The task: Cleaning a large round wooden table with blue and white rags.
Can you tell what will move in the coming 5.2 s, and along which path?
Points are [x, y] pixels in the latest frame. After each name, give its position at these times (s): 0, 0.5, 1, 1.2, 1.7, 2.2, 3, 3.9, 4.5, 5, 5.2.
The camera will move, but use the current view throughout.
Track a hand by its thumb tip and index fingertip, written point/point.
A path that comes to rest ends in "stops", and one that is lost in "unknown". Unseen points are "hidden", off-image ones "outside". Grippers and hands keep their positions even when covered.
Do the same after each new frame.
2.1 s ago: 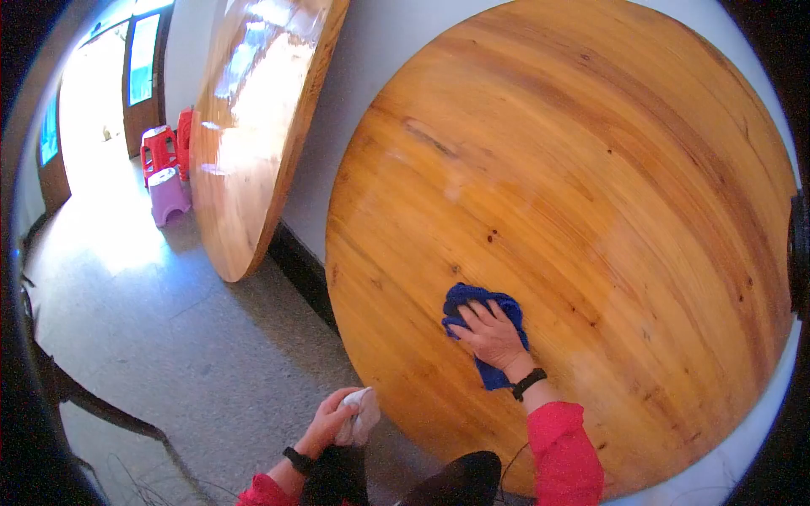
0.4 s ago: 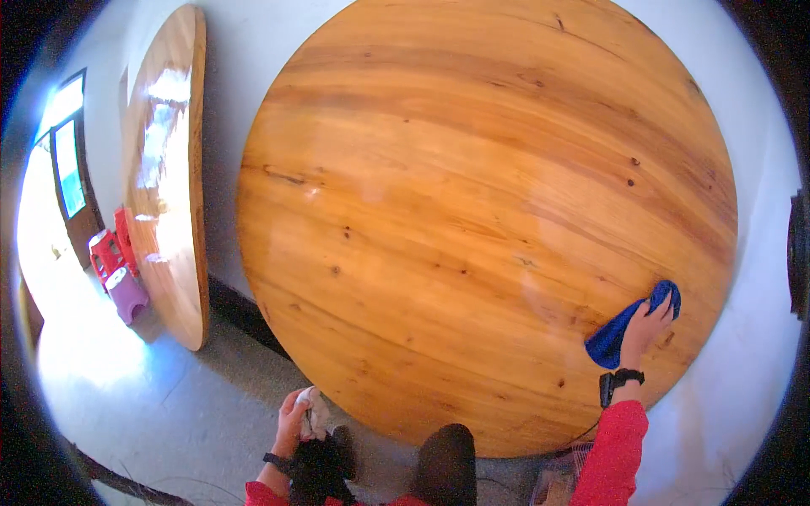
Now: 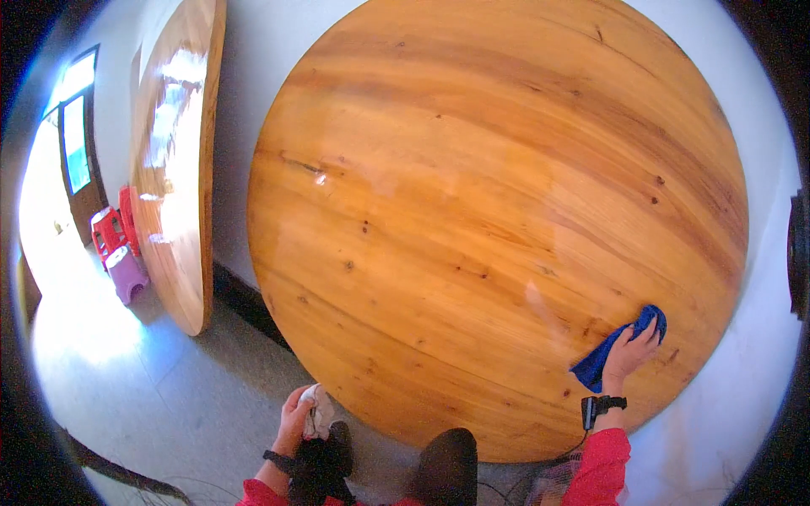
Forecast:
blue rag: [615, 345] [548, 283] [400, 293] [399, 306] [505, 312] [594, 377] [526, 401] [373, 252] [429, 367] [532, 378] [559, 363]
right hand: [635, 327]/[657, 316] [533, 293]/[537, 266] [382, 311]/[373, 300] [385, 319]/[374, 309] [502, 329]/[492, 314] [609, 368]/[632, 361] [537, 394]/[562, 387] [365, 267]/[353, 255] [426, 383]/[415, 377] [533, 383]/[525, 371] [562, 370]/[560, 348]

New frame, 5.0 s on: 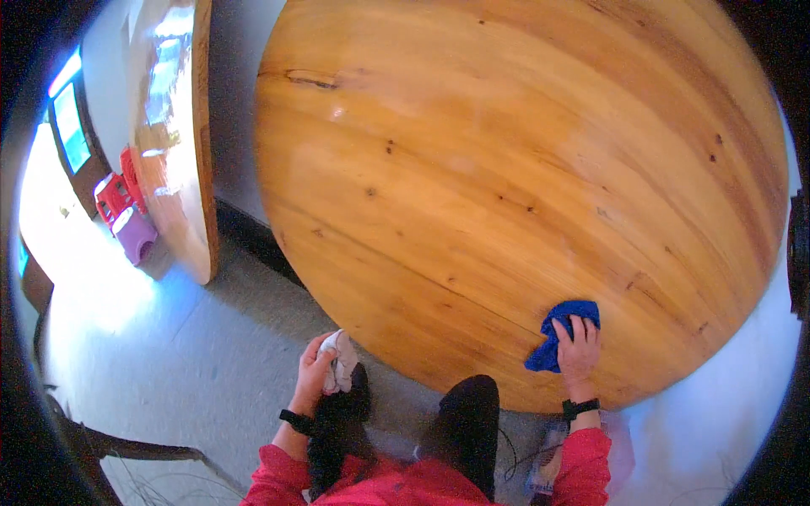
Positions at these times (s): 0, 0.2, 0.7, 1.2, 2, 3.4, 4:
blue rag: [563, 329] [593, 316] [652, 239] [519, 113] [623, 100] [617, 365] [601, 362]
right hand: [564, 335]/[556, 321] [595, 324]/[596, 300] [659, 217]/[670, 186] [501, 108]/[480, 86] [636, 67]/[624, 37] [642, 356]/[655, 362] [620, 349]/[641, 351]

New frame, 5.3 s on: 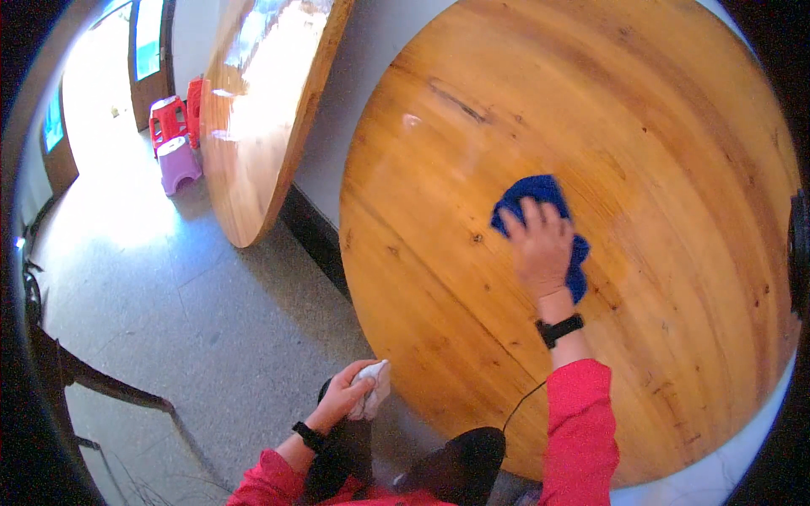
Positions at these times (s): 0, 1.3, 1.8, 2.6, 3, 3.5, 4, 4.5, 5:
blue rag: [540, 221] [617, 426] [563, 454] [535, 379] [482, 307] [423, 292] [468, 363] [567, 399] [684, 393]
right hand: [517, 232]/[510, 213] [621, 423]/[643, 416] [584, 449]/[596, 457] [520, 387]/[536, 367] [475, 316]/[469, 296] [417, 300]/[409, 289] [461, 373]/[455, 367] [561, 409]/[556, 394] [694, 385]/[714, 363]

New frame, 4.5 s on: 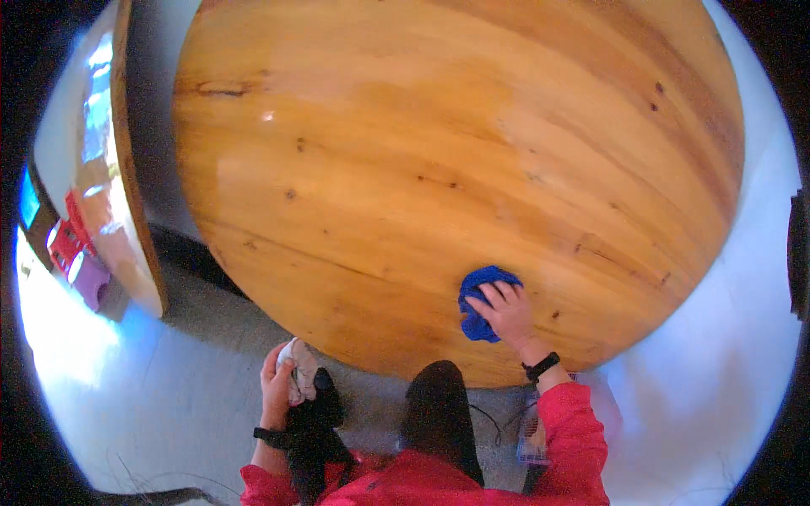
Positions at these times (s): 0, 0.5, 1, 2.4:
blue rag: [486, 300] [617, 240] [612, 316] [540, 211]
right hand: [485, 312]/[471, 300] [626, 227]/[637, 195] [635, 302]/[655, 300] [554, 177]/[579, 157]

